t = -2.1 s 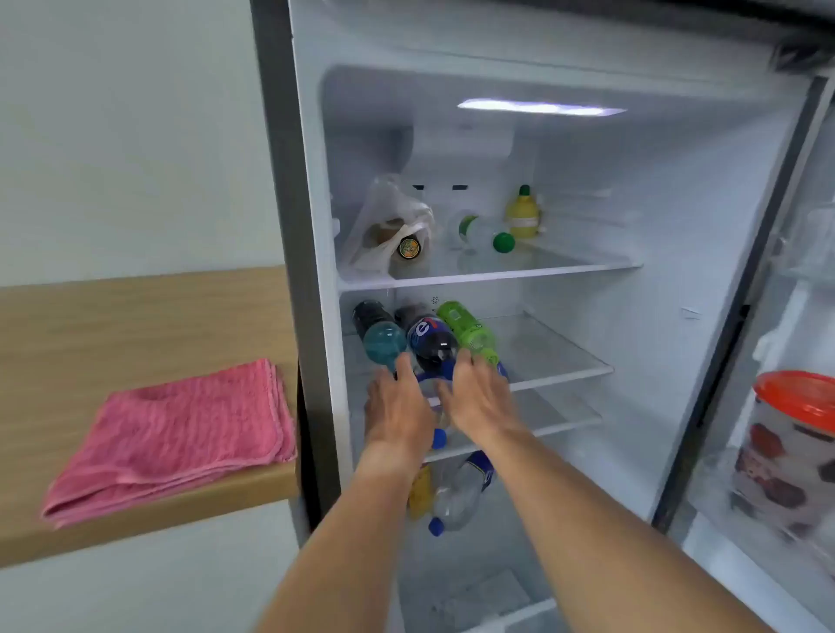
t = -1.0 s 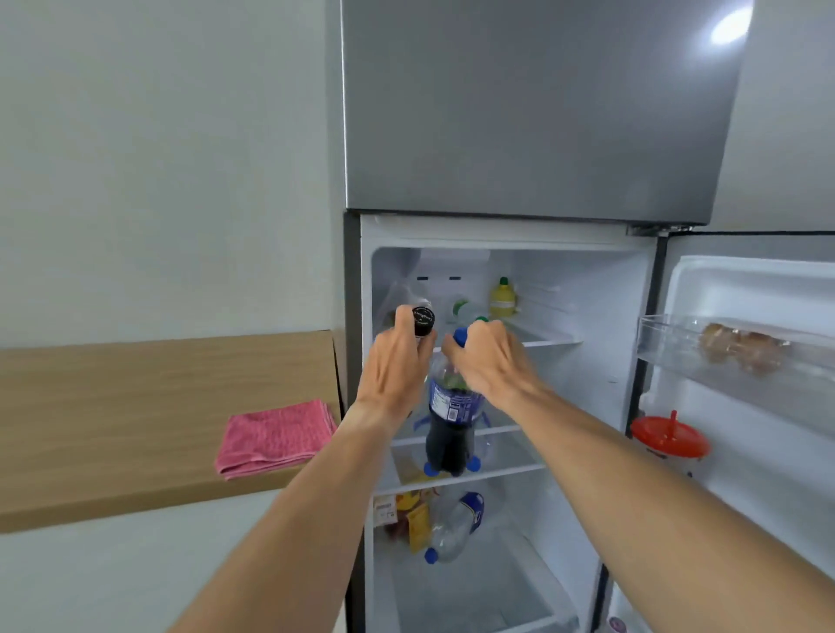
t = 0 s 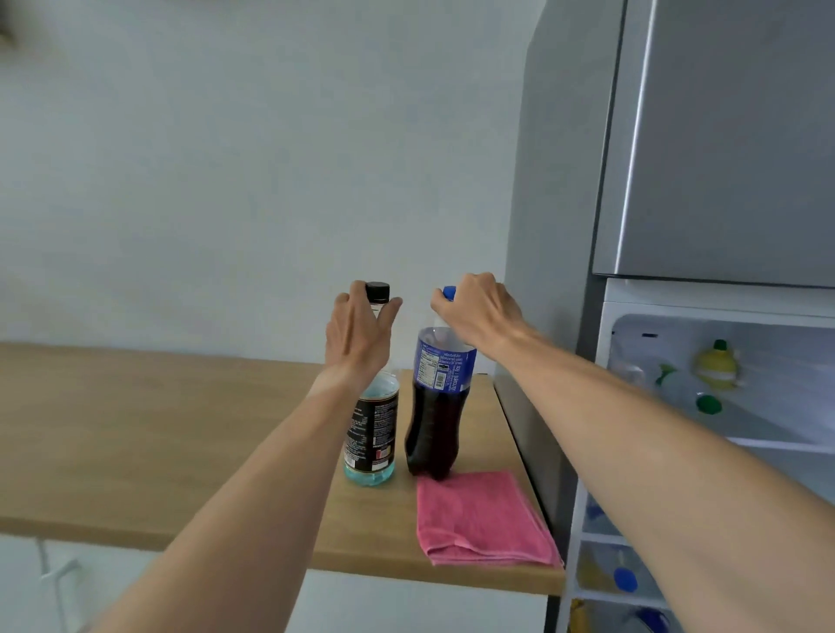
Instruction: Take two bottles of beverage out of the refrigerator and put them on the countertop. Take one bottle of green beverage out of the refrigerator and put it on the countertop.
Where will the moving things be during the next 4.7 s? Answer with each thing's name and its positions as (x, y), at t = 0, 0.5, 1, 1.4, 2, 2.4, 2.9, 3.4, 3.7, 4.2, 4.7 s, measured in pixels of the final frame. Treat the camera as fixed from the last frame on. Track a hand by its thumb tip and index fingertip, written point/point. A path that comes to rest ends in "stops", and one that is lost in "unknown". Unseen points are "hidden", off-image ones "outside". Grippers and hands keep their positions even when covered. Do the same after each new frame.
clear bottle with black label and cap: (372, 405) (376, 393) (371, 387) stops
green tea bottle: (673, 483) (673, 483) (673, 483) (673, 483) (656, 475) (678, 480) (749, 489) (518, 434) (382, 441) (373, 423) (373, 423)
left hand: (397, 296)/(382, 292) (395, 301)/(372, 290) (476, 440)/(453, 404) (662, 531)/(640, 513) (614, 518)/(590, 495) (624, 527)/(594, 500) (646, 538)/(619, 547) (418, 523)/(405, 520) (322, 515)/(315, 520) (318, 510)/(309, 513) (339, 548)/(335, 552)
right hand: (445, 288)/(468, 313) (428, 298)/(455, 309) (520, 425)/(540, 378) (707, 526)/(728, 498) (665, 505)/(684, 507) (687, 478)/(706, 485) (739, 396)/(788, 435) (518, 328)/(557, 366) (379, 350)/(405, 377) (418, 413)/(427, 450) (447, 526)/(460, 495)

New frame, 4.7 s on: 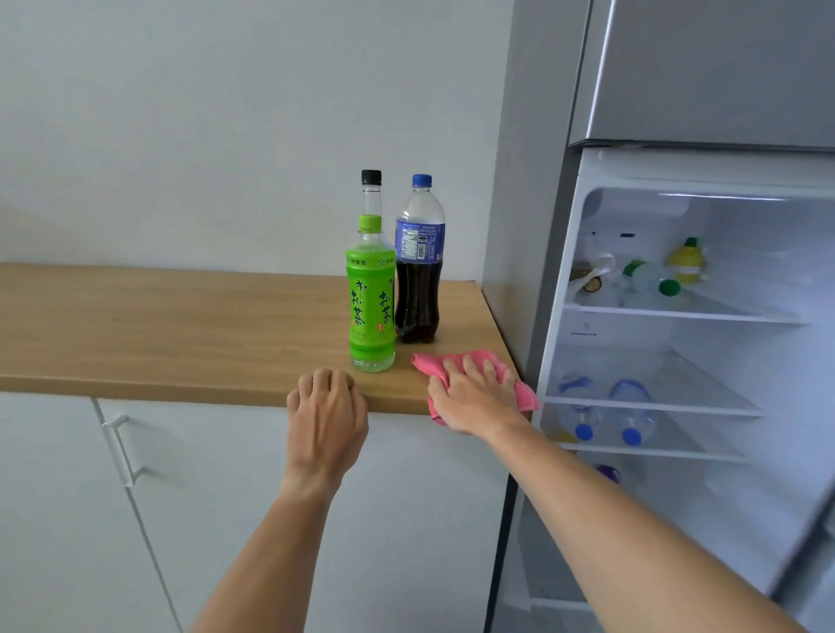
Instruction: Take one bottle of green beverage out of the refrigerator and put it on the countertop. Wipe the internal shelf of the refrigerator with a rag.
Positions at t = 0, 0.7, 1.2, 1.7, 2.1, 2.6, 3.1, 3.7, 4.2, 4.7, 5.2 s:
pink rag: (472, 378) (656, 424) (661, 395) (626, 377) (625, 372) (668, 378) (690, 396) (631, 369) (682, 375) (644, 401) (710, 401)
left hand: (349, 391)/(345, 396) (616, 416)/(607, 416) (591, 374)/(576, 359) (572, 368)/(561, 359) stops
right hand: (436, 376)/(448, 359) (671, 429)/(656, 407) (655, 391)/(645, 367) (602, 367)/(606, 355) (615, 362)/(609, 359) (635, 363)/(647, 355) (653, 380)/(667, 370) (609, 359)/(611, 348) (651, 360)/(674, 355) (615, 385)/(621, 371) (672, 382)/(685, 373)

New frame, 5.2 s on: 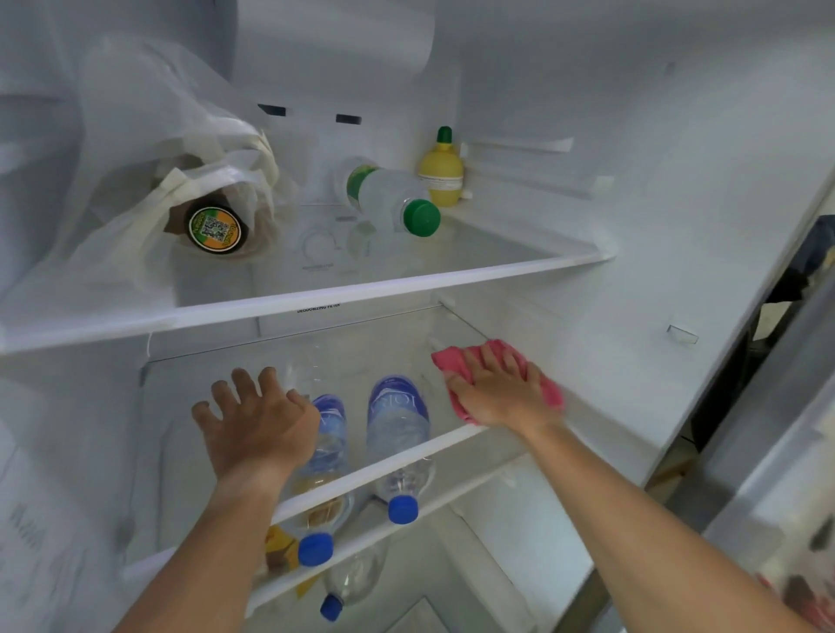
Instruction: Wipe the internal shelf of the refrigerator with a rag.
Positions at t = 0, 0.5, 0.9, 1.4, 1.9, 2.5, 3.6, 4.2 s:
pink rag: (496, 380) (456, 345) (425, 322) (462, 373) (507, 384) (352, 362) (411, 342) (365, 446)
left hand: (291, 396)/(271, 379) (288, 393)/(272, 376) (287, 393)/(272, 373) (287, 396)/(273, 380) (224, 462)/(201, 444) (229, 450)/(196, 428) (249, 438)/(193, 412) (242, 443)/(194, 417)
right hand: (450, 370)/(463, 344) (423, 337)/(434, 314) (406, 320)/(395, 302) (417, 364)/(445, 339) (469, 377)/(482, 349) (316, 367)/(305, 341) (370, 340)/(378, 316) (309, 460)/(304, 410)

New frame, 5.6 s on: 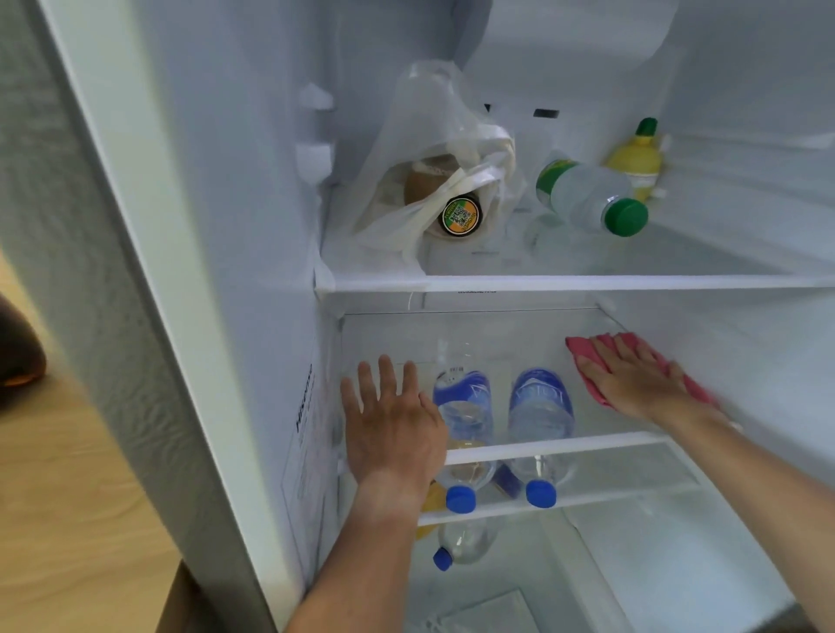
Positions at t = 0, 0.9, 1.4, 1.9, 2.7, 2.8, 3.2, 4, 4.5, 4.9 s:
pink rag: (633, 371) (493, 373) (619, 346) (524, 422) (542, 326) (588, 326) (651, 378) (646, 396) (490, 335) (654, 380)
right hand: (583, 358)/(597, 333) (442, 372)/(443, 339) (583, 337)/(587, 323) (483, 421)/(474, 378) (517, 322)/(510, 302) (554, 316)/(555, 298) (598, 360)/(622, 341) (596, 377)/(602, 354) (460, 331)/(454, 311) (608, 369)/(605, 345)

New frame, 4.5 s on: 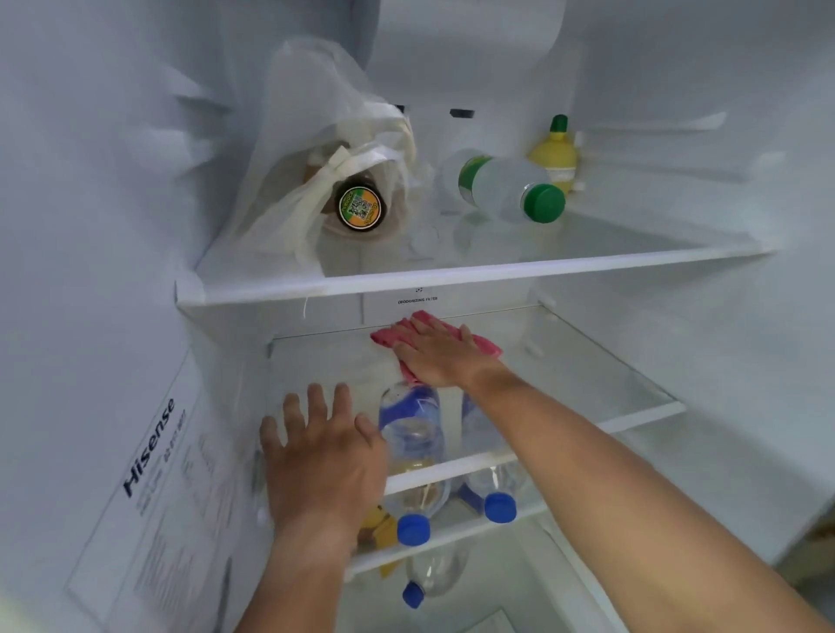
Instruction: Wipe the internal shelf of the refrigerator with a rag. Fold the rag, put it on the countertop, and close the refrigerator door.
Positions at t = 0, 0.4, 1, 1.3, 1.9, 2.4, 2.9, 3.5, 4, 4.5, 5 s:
pink rag: (433, 343) (600, 370) (465, 451) (624, 423) outside outside hidden hidden hidden hidden hidden
left hand: (355, 413)/(343, 375) (352, 417)/(341, 383) (332, 457)/(332, 443) (343, 483)/(327, 443) (332, 628)/(317, 516) outside unknown
right hand: (401, 342)/(394, 323) (555, 364)/(549, 340) (425, 442)/(401, 408) (598, 403)/(574, 382) (352, 594)/(324, 560) outside unknown

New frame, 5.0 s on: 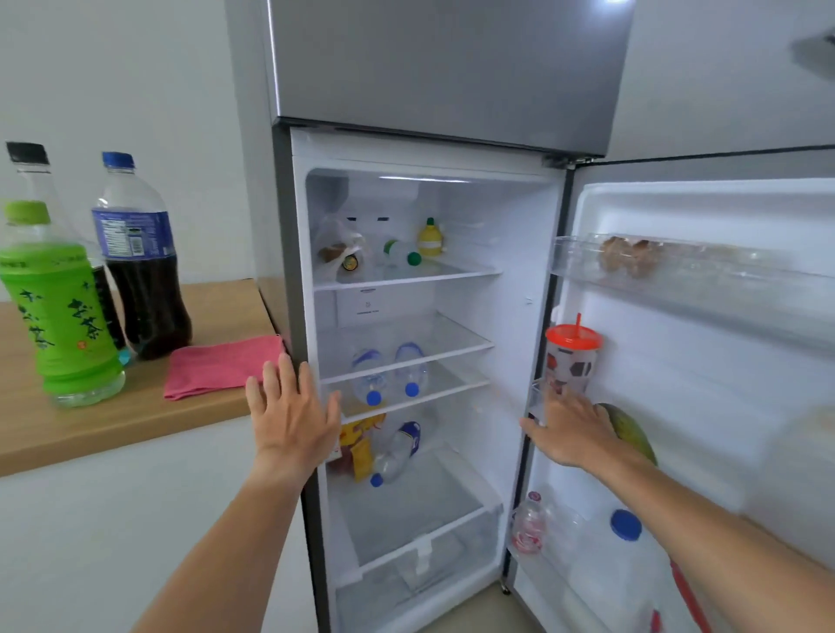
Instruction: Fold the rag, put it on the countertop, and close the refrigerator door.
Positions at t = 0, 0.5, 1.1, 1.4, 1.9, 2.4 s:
lower refrigerator door: (705, 405) (724, 443) (695, 441) (662, 420) (469, 357) (430, 327)
left hand: (333, 394)/(302, 364) (332, 420)/(297, 375) (292, 426)/(263, 380) (236, 407)/(204, 358) (163, 322)/(130, 273) (186, 338)/(154, 298)
right hand: (523, 416)/(547, 392) (595, 495)/(626, 462) (455, 475)/(493, 433) (326, 386)/(362, 338) (204, 227)/(251, 164) (295, 213)/(329, 111)

